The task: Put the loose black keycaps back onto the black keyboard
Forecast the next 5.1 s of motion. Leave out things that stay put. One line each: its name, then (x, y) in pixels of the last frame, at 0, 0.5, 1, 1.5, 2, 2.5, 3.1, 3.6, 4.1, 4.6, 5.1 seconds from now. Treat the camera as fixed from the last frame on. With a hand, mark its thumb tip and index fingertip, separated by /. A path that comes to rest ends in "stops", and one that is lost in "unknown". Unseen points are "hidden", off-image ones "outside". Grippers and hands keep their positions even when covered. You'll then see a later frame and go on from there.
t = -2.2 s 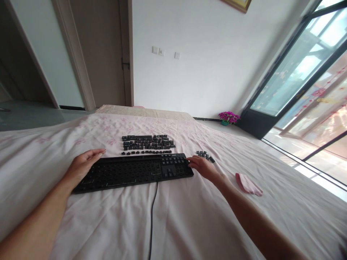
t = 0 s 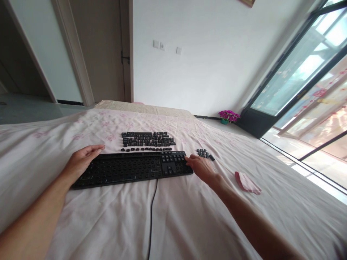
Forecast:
black keycap: (198, 150) (198, 150) (199, 149) (199, 148) (197, 148) (180, 160) (177, 161) (177, 161) (176, 161) (176, 162) hidden
right hand: (187, 163)/(187, 163) (191, 167)/(185, 161) (204, 154)/(198, 151) (200, 149)/(199, 149) (199, 149)/(198, 149) (181, 160)/(179, 159) (178, 162)/(176, 162) (179, 161)/(176, 162) (178, 162)/(176, 165) (186, 169)/(174, 165) (204, 148)/(201, 148)

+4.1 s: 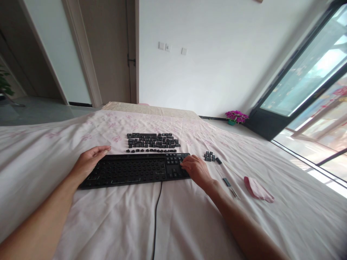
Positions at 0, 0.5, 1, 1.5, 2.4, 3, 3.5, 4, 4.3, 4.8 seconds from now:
black keycap: (207, 153) (207, 153) (207, 152) (208, 151) (185, 162) (185, 163) (185, 164) (185, 164) (186, 164) hidden
right hand: (183, 165)/(181, 168) (192, 173)/(179, 168) (211, 151)/(207, 150) (209, 152)/(207, 151) (188, 164)/(184, 163) (187, 167)/(183, 165) (187, 167)/(183, 166) (194, 174)/(182, 166) (200, 172)/(185, 163) (216, 152)/(213, 151)

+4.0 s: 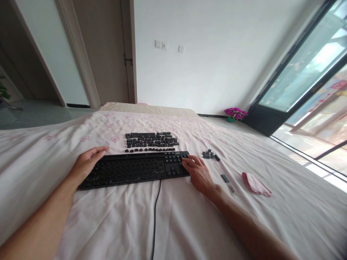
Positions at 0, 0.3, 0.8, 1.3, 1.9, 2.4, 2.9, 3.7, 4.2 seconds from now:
black keycap: (209, 150) (209, 150) (209, 149) (210, 148) (208, 147) (207, 147) (192, 157) (190, 158) (189, 162)
right hand: (192, 171)/(180, 164) (198, 169)/(183, 160) (214, 149)/(212, 148) (210, 148)/(210, 147) (211, 149)/(207, 148) (208, 149)/(207, 149) (193, 158)/(190, 158) (191, 158)/(190, 157) (190, 163)/(188, 164)

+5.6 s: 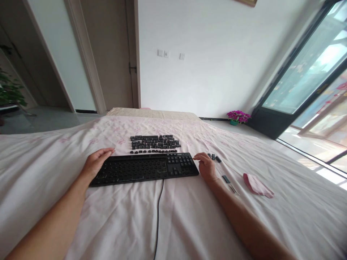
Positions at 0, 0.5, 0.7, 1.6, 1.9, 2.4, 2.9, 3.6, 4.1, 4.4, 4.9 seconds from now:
black keycap: (205, 154) (205, 154) (205, 154) (206, 153) (206, 153) (206, 153) (205, 154) (190, 157) (184, 167) stops
right hand: (202, 163)/(193, 160) (199, 161)/(192, 154) (200, 162)/(193, 155) (211, 152)/(208, 153) (209, 153)/(206, 153) (208, 153)/(206, 154) (206, 154)/(206, 155) (191, 157)/(189, 156) (185, 168)/(182, 168) stops

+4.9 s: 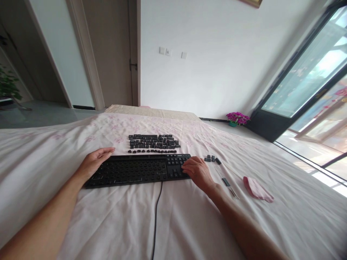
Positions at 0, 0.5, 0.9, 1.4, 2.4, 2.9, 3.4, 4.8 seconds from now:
black keycap: (209, 157) (209, 157) (209, 157) (209, 157) (209, 154) (208, 154) (192, 165) (187, 169)
right hand: (184, 170)/(182, 170) (183, 171)/(182, 171) (184, 173)/(180, 171) (186, 178)/(180, 170) (211, 156)/(209, 155) (210, 155)/(208, 155) (193, 165)/(192, 165) (201, 175)/(186, 173)

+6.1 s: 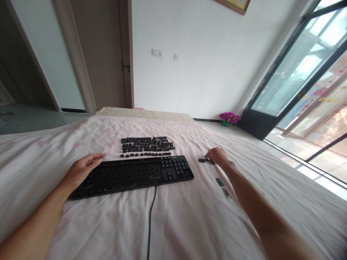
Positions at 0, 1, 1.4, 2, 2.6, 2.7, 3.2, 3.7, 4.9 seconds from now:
black keycap: (207, 156) (193, 163) (187, 171) (185, 172) (185, 172) (185, 172) hidden hidden hidden
black keycap: (207, 160) (207, 160) (207, 160) (207, 160) (207, 160) (207, 160) (207, 160) (207, 160) (191, 161)
right hand: (209, 156)/(207, 156) (194, 163)/(193, 162) (188, 171)/(186, 172) (187, 172)/(184, 175) (197, 173)/(183, 174) (197, 173)/(183, 174) (204, 161)/(200, 161) (212, 157)/(208, 156) (193, 163)/(191, 161)

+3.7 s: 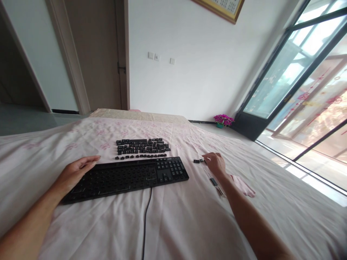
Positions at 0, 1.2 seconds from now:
black keycap: (202, 160) (186, 162)
right hand: (207, 158)/(203, 157) (188, 164)/(186, 162)

